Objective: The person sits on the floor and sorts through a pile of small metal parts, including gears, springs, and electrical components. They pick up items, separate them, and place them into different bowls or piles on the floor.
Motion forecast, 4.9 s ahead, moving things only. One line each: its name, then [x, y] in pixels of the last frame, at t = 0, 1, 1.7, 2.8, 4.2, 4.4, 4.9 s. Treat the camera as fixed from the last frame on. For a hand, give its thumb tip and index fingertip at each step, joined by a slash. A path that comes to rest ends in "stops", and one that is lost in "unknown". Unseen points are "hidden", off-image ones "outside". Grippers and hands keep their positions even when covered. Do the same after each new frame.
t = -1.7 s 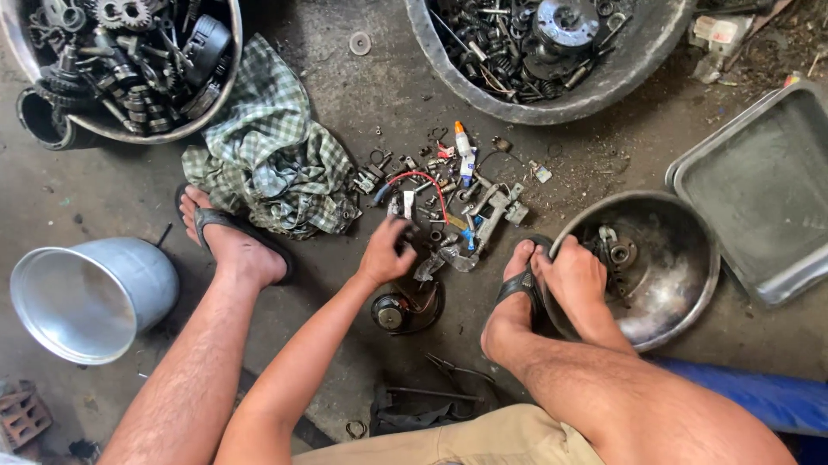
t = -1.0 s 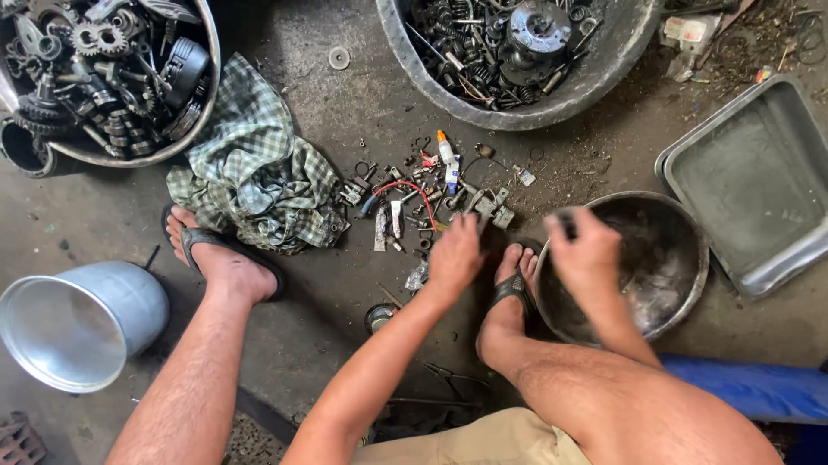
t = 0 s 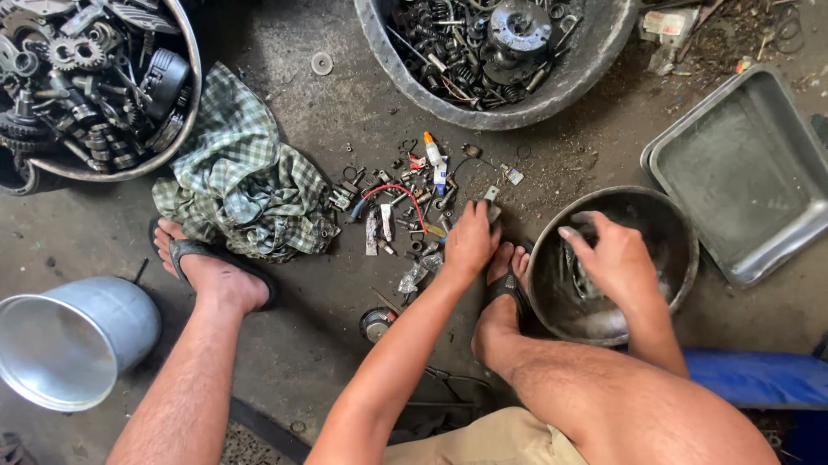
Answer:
red wire with blue end: [393, 187] [393, 187] [380, 190] [287, 167] stops
blue and white packet: [440, 178] [440, 178] [457, 185] [490, 173] stops
handful of bolts and nuts: hidden hidden hidden [485, 220] [466, 206] [444, 194] [451, 203]
left hand: [499, 232]/[484, 207] [482, 242]/[474, 223] [385, 214]/[381, 199] [388, 202]/[379, 186] [391, 207]/[385, 198] [390, 210]/[389, 196] [392, 208]/[393, 198]
right hand: [568, 240]/[582, 225] [477, 212]/[475, 214] [460, 199]/[472, 178] [495, 186]/[473, 202] [455, 201]/[459, 193] [441, 200]/[438, 185] [447, 206]/[448, 192]

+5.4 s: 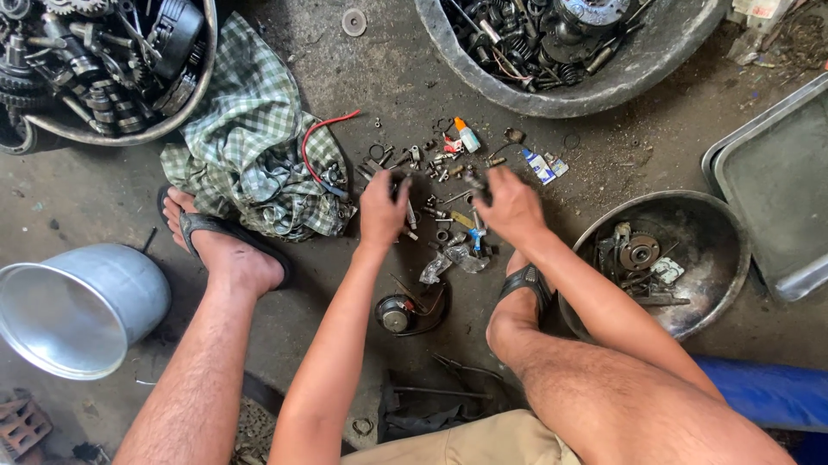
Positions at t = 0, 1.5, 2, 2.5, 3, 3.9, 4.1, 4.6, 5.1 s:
handful of small dark metal parts: [397, 185] [406, 208] [401, 175] [403, 174] [379, 180] [370, 194] [371, 194] [411, 183] [369, 198]
handful of bolts and nuts: [480, 189] [482, 181] [484, 185] [485, 188] [456, 183] [470, 188] [473, 189] [479, 197] hidden
left hand: [411, 183]/[399, 179] [407, 197]/[421, 201] [414, 173]/[406, 167] [412, 182]/[407, 172] [390, 179]/[384, 172] [359, 168]/[367, 169] [373, 172]/[374, 166] [421, 184]/[413, 175] [354, 175]/[366, 194]
right hand: [476, 194]/[488, 180] [467, 182]/[469, 170] [454, 176]/[457, 162] [479, 167]/[476, 169] [455, 191]/[453, 174] [448, 197]/[455, 181] [467, 193]/[477, 178] [474, 199]/[479, 183] [439, 193]/[441, 175]

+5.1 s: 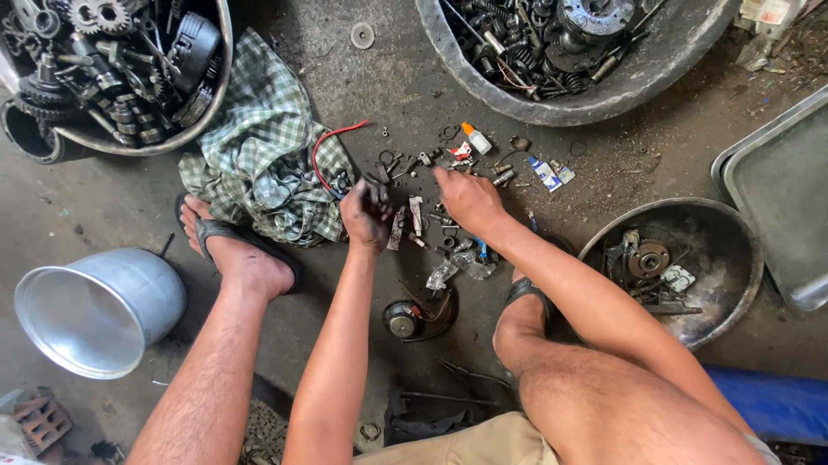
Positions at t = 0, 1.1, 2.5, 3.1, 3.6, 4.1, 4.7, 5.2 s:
handful of small dark metal parts: [375, 201] [388, 158] [380, 162] [357, 176] [394, 183] [455, 227] [456, 212] hidden
handful of bolts and nuts: hidden [449, 157] [494, 199] [494, 199] [492, 201] [481, 225] [512, 209] [527, 191]
left hand: [360, 179]/[372, 197] [395, 164]/[389, 157] [390, 166]/[386, 153] [371, 170]/[371, 168] [401, 183]/[391, 179] [451, 202]/[466, 204] [438, 180]/[448, 186] unknown
right hand: [444, 196]/[446, 179] [447, 161]/[450, 149] [475, 203]/[477, 202] [474, 205]/[477, 202] [473, 205]/[475, 203] [471, 213]/[467, 217] [504, 203]/[489, 202] [532, 183]/[522, 181]

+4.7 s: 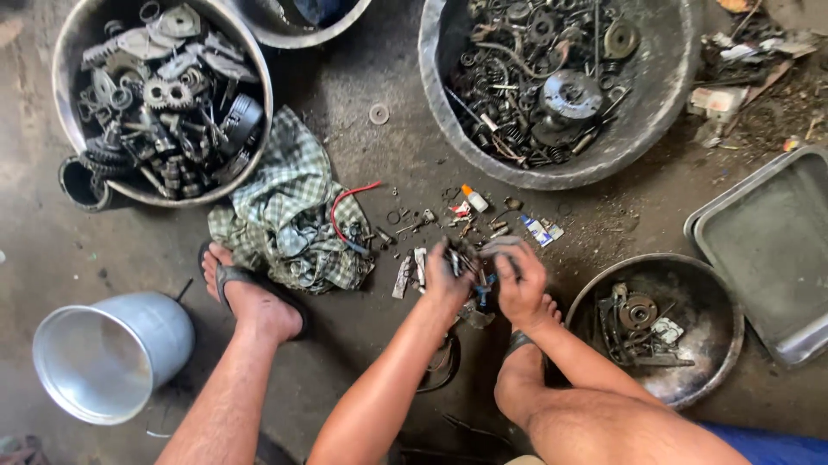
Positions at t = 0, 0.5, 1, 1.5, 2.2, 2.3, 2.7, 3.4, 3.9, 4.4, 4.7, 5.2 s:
handful of bolts and nuts: [505, 258] [519, 245] [518, 256] [494, 250] [434, 223] [427, 220] [446, 228] [439, 208] [477, 243] [491, 228] [490, 232] [487, 240]
handful of metal sockets and bushings: hidden hidden hidden hidden [354, 235] [360, 238] [399, 258] [408, 215] [421, 215] [406, 221] [420, 216] [411, 218]
right hand: [497, 253]/[485, 252] [523, 238]/[515, 236] [515, 243]/[511, 248] [478, 249]/[481, 240] [431, 228]/[422, 220] [430, 229]/[419, 221] [437, 236]/[439, 224] [445, 221]/[450, 208] [481, 225]/[473, 223] [475, 227]/[478, 219] [460, 228]/[460, 216] [477, 235]/[476, 230]

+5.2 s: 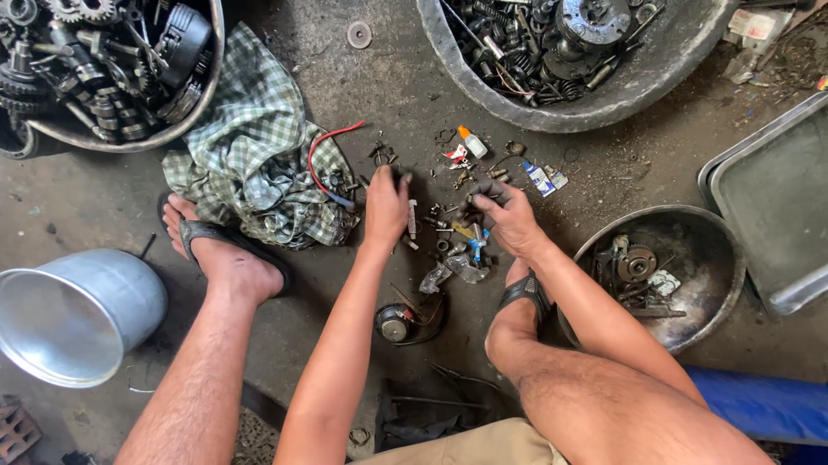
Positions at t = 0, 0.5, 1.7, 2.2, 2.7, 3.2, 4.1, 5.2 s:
round stained steel bowl: [653, 280] [653, 280] [676, 302] [638, 282] stops
handful of metal sockets and bushings: [396, 178] [404, 195] [392, 198] [367, 187] [400, 192] [439, 195] [448, 224] [382, 208]
left hand: [409, 178]/[397, 174] [407, 185]/[412, 172] [394, 185]/[402, 174] [365, 175]/[374, 163] [422, 187]/[418, 182] [450, 199]/[440, 195] [452, 193]/[469, 208] [373, 182]/[385, 181]
right hand: [471, 198]/[470, 193] [470, 204]/[471, 194] [645, 352]/[655, 331] [760, 420]/[737, 416] [527, 210]/[535, 201] [495, 200]/[499, 184] [456, 239]/[466, 222] [489, 210]/[497, 195]

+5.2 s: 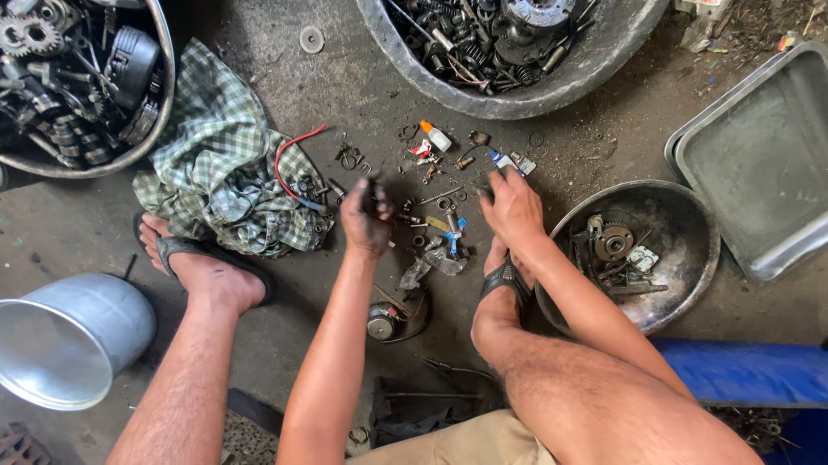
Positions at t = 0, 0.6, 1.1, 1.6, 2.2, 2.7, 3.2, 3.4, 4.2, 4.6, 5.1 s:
handful of metal sockets and bushings: [373, 203] [349, 200] [390, 202] [331, 195] [363, 195] [410, 230] [391, 211] [379, 202] [412, 220] [343, 208] [324, 201]
left hand: [361, 178]/[373, 176] [337, 172]/[353, 174] [369, 176]/[399, 172] [319, 168]/[326, 158] [385, 189]/[383, 183] [416, 240]/[415, 228] [412, 215]/[411, 208] [380, 183]/[393, 188] [417, 228]/[416, 212] [334, 188]/[350, 190] [320, 187]/[326, 182]
right hand: [481, 197]/[489, 182] [448, 218]/[464, 191] [461, 197]/[460, 194] [462, 223]/[473, 210] [476, 210]/[484, 195] [474, 219]/[481, 204] [465, 219]/[465, 214] [461, 218]/[464, 209] [451, 229]/[453, 215] [444, 232]/[445, 220] [435, 243]/[442, 228]

